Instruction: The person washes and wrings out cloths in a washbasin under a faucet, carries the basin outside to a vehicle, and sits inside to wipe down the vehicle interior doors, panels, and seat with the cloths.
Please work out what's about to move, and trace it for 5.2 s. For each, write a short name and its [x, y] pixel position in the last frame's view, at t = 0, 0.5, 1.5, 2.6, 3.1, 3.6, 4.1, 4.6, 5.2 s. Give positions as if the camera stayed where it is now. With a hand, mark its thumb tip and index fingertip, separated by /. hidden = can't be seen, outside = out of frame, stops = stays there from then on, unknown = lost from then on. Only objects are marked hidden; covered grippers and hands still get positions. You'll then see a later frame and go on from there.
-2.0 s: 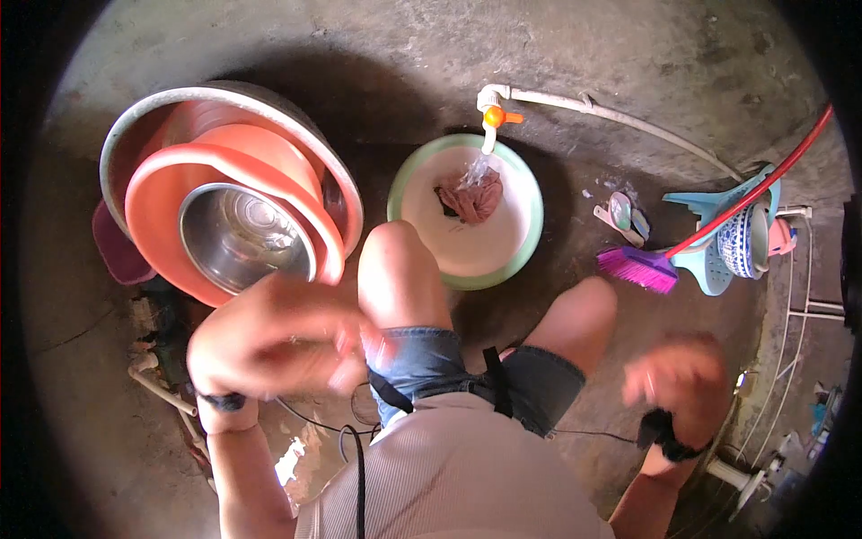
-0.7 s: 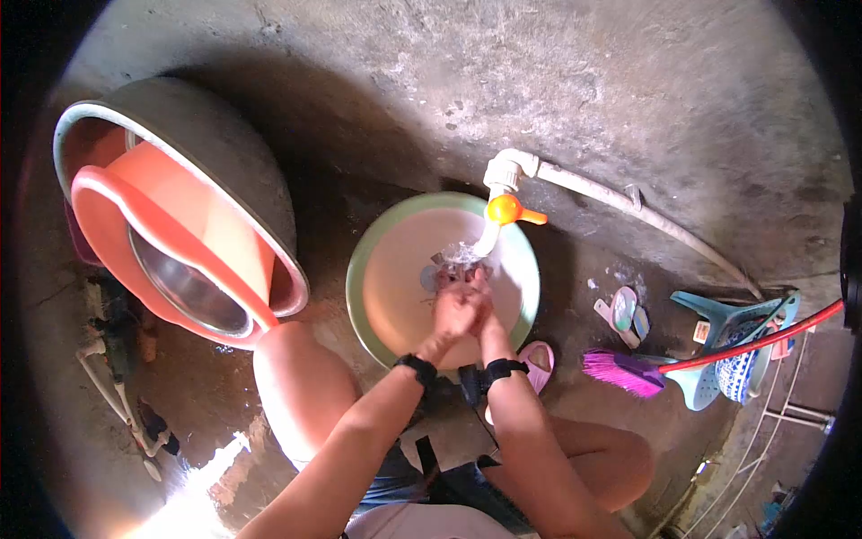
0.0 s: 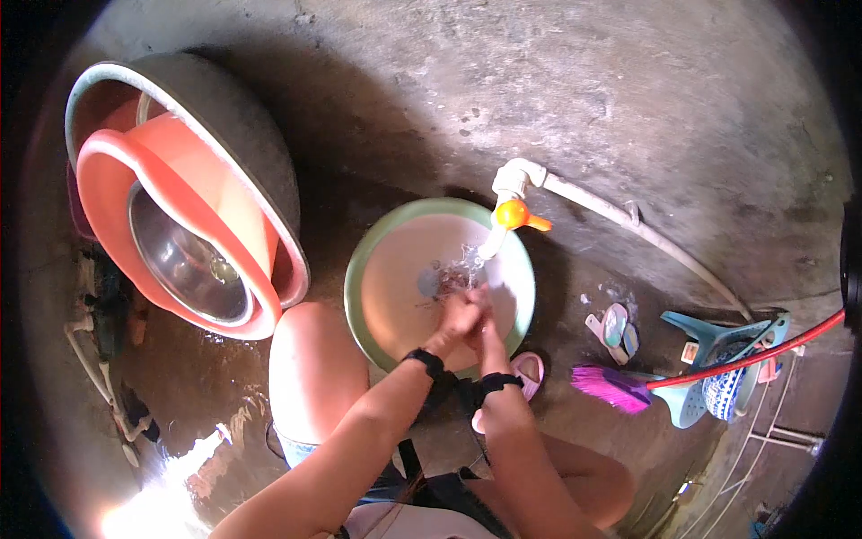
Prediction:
pink cloth: [457, 283] [455, 288] [468, 294] [454, 324] [443, 299] [443, 306] [429, 273] [446, 282] [452, 303]
dark gray cloth: hidden [459, 300] hidden [464, 314] [438, 311] [445, 320] [451, 306] [464, 297] [455, 312]
left hand: [482, 290]/[477, 296] [432, 266]/[421, 268] [484, 297]/[475, 298] [454, 279]/[444, 273] [422, 306]/[420, 290] [414, 303]/[411, 287] [421, 277]/[405, 261] [460, 296]/[448, 285] [435, 275]/[426, 275]
right hand: [481, 285]/[483, 283] [480, 296]/[483, 293] [486, 283]/[485, 282] [474, 289]/[460, 290] [460, 317]/[457, 293] [467, 314]/[462, 292] [476, 302]/[485, 284] [478, 283]/[464, 287] [473, 304]/[474, 297]

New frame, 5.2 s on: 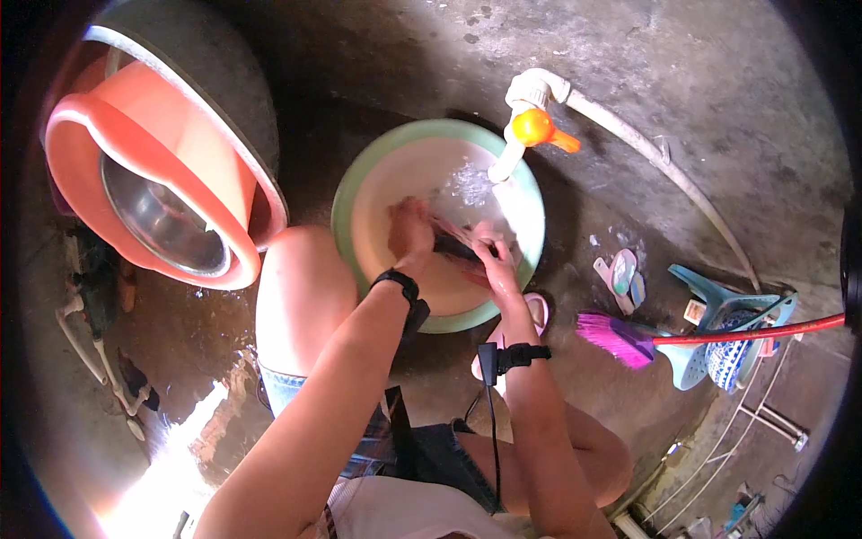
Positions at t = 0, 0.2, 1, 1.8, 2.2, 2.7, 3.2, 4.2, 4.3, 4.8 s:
pink cloth: [453, 237] [443, 219] [453, 231] [448, 224] [435, 227] [459, 211] [459, 211] [470, 227] [469, 239] [442, 241]
dark gray cloth: [455, 248] [443, 241] [441, 263] [442, 278] [445, 275] [422, 237] [463, 247] [464, 260] [464, 261] [457, 251]
left hand: [434, 206]/[423, 206] [418, 220]/[407, 211] [425, 195]/[422, 195] [432, 235]/[434, 225] [419, 229]/[427, 207] [429, 252]/[438, 242] [429, 230]/[430, 204] [491, 232]/[479, 232] [461, 212]/[449, 207] [456, 234]/[449, 223]
right hand: [476, 239]/[477, 231] [457, 258]/[459, 229] [480, 242]/[491, 233] [459, 284]/[456, 277] [466, 240]/[476, 233] [447, 271]/[452, 259] [489, 266]/[501, 239] [489, 228]/[471, 220] [487, 230]/[473, 223] [469, 234]/[466, 233]

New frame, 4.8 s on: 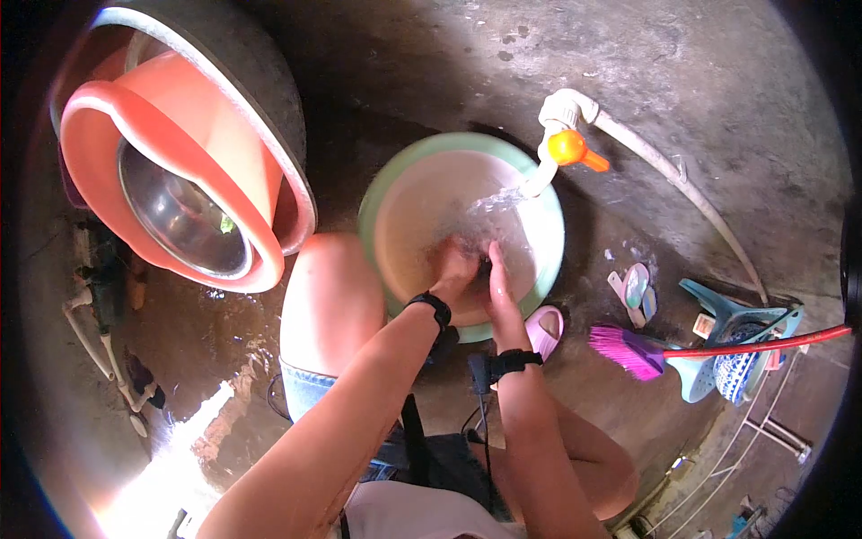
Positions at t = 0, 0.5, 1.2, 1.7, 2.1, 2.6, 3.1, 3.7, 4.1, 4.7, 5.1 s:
pink cloth: [463, 252] [503, 249] [486, 249] [463, 245] [471, 256] [482, 252] [482, 245] [478, 247] [478, 257] [479, 285] [481, 265]
dark gray cloth: [478, 263] hidden hidden [469, 270] [480, 281] [480, 281] [474, 276] [467, 270] [458, 258] [489, 256] [486, 260]
left hand: [477, 246]/[470, 234] [513, 250]/[501, 248] [512, 258]/[501, 255] [451, 228]/[439, 223] [452, 260]/[448, 251] [451, 248]/[448, 240] [488, 255]/[480, 249] [461, 231]/[452, 213] [450, 261]/[458, 234] [489, 246]/[491, 233] [479, 273]/[498, 235]
right hand: [490, 246]/[486, 245] [511, 252]/[497, 246] [505, 242]/[477, 245] [494, 261]/[503, 244] [537, 225]/[540, 209] [573, 210]/[567, 189] [500, 250]/[468, 252] [489, 264]/[494, 251] [476, 264]/[476, 251] [479, 271]/[492, 238] [493, 274]/[506, 239]

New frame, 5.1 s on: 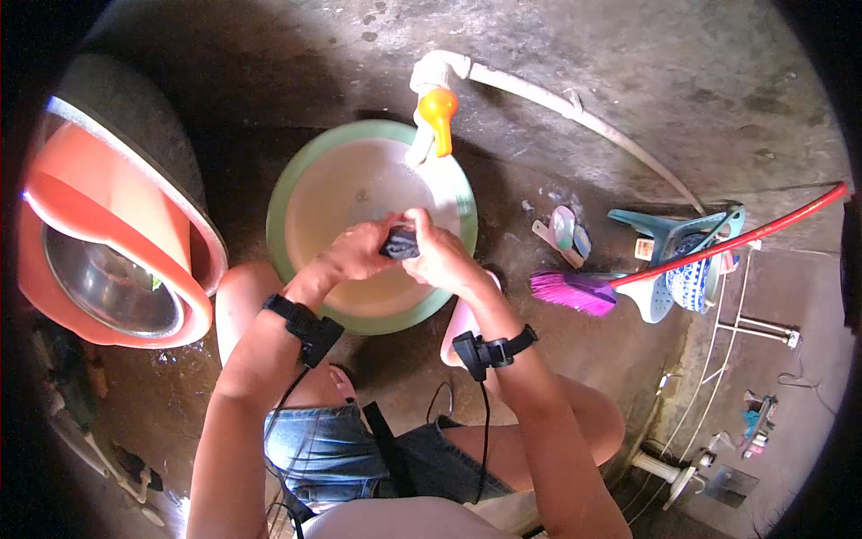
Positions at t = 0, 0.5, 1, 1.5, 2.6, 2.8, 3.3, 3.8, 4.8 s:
pink cloth: [396, 248] [430, 223] [455, 247] [419, 268] hidden hidden [430, 244] [485, 264] [490, 266]
dark gray cloth: [400, 241] [417, 224] [435, 240] [416, 261] [416, 263] [416, 263] [433, 230] [488, 251] [492, 251]
left hand: [396, 257]/[405, 214] [405, 228]/[431, 222] [399, 253]/[415, 184] [403, 259]/[425, 236] [424, 263]/[455, 239] [404, 263]/[409, 247] [363, 237]/[357, 187] [297, 202]/[274, 190] [336, 190]/[325, 176]
right hand: [410, 253]/[413, 215] [415, 231]/[417, 210] [437, 268]/[433, 253] [409, 288]/[407, 278] [417, 289]/[425, 283] [408, 292]/[413, 282] [456, 245]/[458, 224] [506, 271]/[507, 245] [514, 270]/[512, 249]

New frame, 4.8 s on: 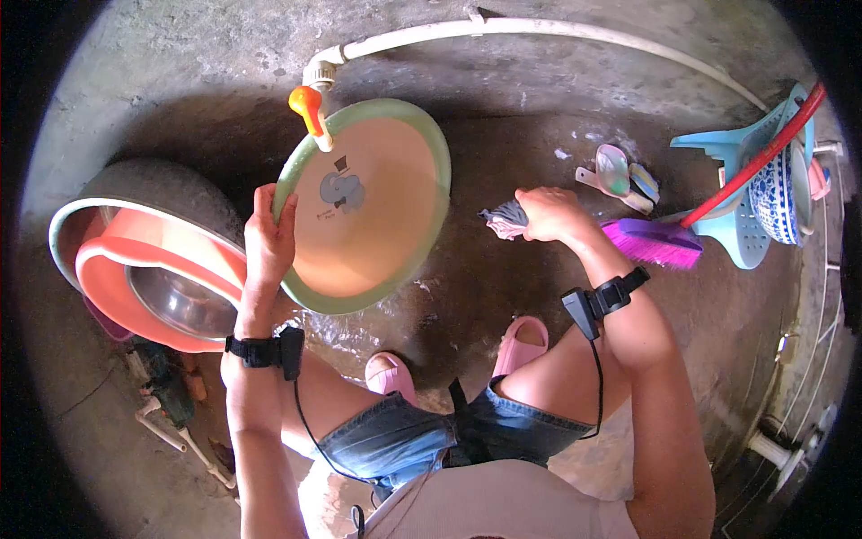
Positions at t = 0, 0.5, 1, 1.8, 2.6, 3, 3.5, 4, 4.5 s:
pink cloth: [505, 228] [490, 230] [489, 227] [480, 216] [420, 197] [366, 172] [372, 181] [374, 198] [347, 186]
dark gray cloth: [508, 212] [489, 214] [491, 209] [484, 198] [434, 180] [368, 146] [343, 169] [318, 190] [322, 229]
green-rimmed white washbasin: [361, 206] [320, 221] [290, 214] [393, 221] stops
orange faucet handle: [307, 106] [307, 106] [307, 106] [307, 106] [316, 94] [330, 91] stops
left hand: [290, 194]/[282, 186] [276, 200]/[257, 151] [280, 186]/[281, 135] [303, 218]/[288, 199] [287, 65]/[290, 79] [345, 151]/[350, 144] [366, 174]/[345, 152] [367, 146]/[384, 152] [380, 165]/[376, 146]
right hand: [532, 226]/[528, 203] [518, 228]/[509, 199] [520, 223]/[511, 201] [507, 226]/[502, 194] [437, 210]/[448, 178] [373, 172]/[383, 140] [381, 162]/[383, 150] [379, 181]/[370, 169] [392, 187]/[386, 158]

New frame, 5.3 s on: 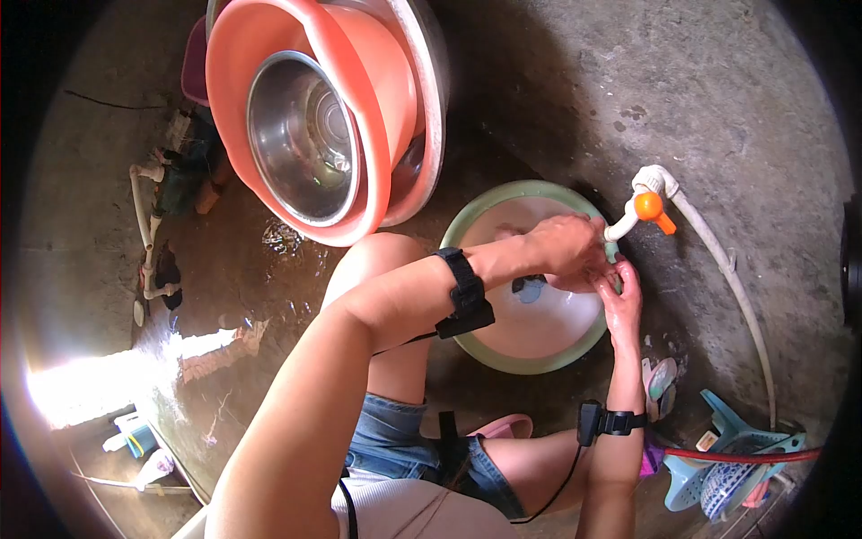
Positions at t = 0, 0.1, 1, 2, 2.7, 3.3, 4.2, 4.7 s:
pink cloth: [579, 276] [584, 278] [579, 285] [585, 274] [593, 278] [536, 287] [562, 307] [533, 325]
dark gray cloth: [528, 282] [528, 282] [528, 282] [528, 282] [528, 282] [528, 282] [601, 315] [577, 299]
left hand: [595, 256]/[592, 246] [592, 245]/[587, 237] [595, 251]/[602, 245] [581, 208]/[582, 202] [586, 221]/[573, 210] [519, 247]/[517, 242] [576, 307]/[569, 303] [559, 296]/[555, 300]
right hand: [596, 276]/[605, 264] [600, 279]/[612, 269] [596, 269]/[603, 277] [621, 265]/[614, 261] [641, 269]/[632, 268] [570, 319]/[572, 312] [571, 299]/[554, 294] [561, 294]/[536, 292]

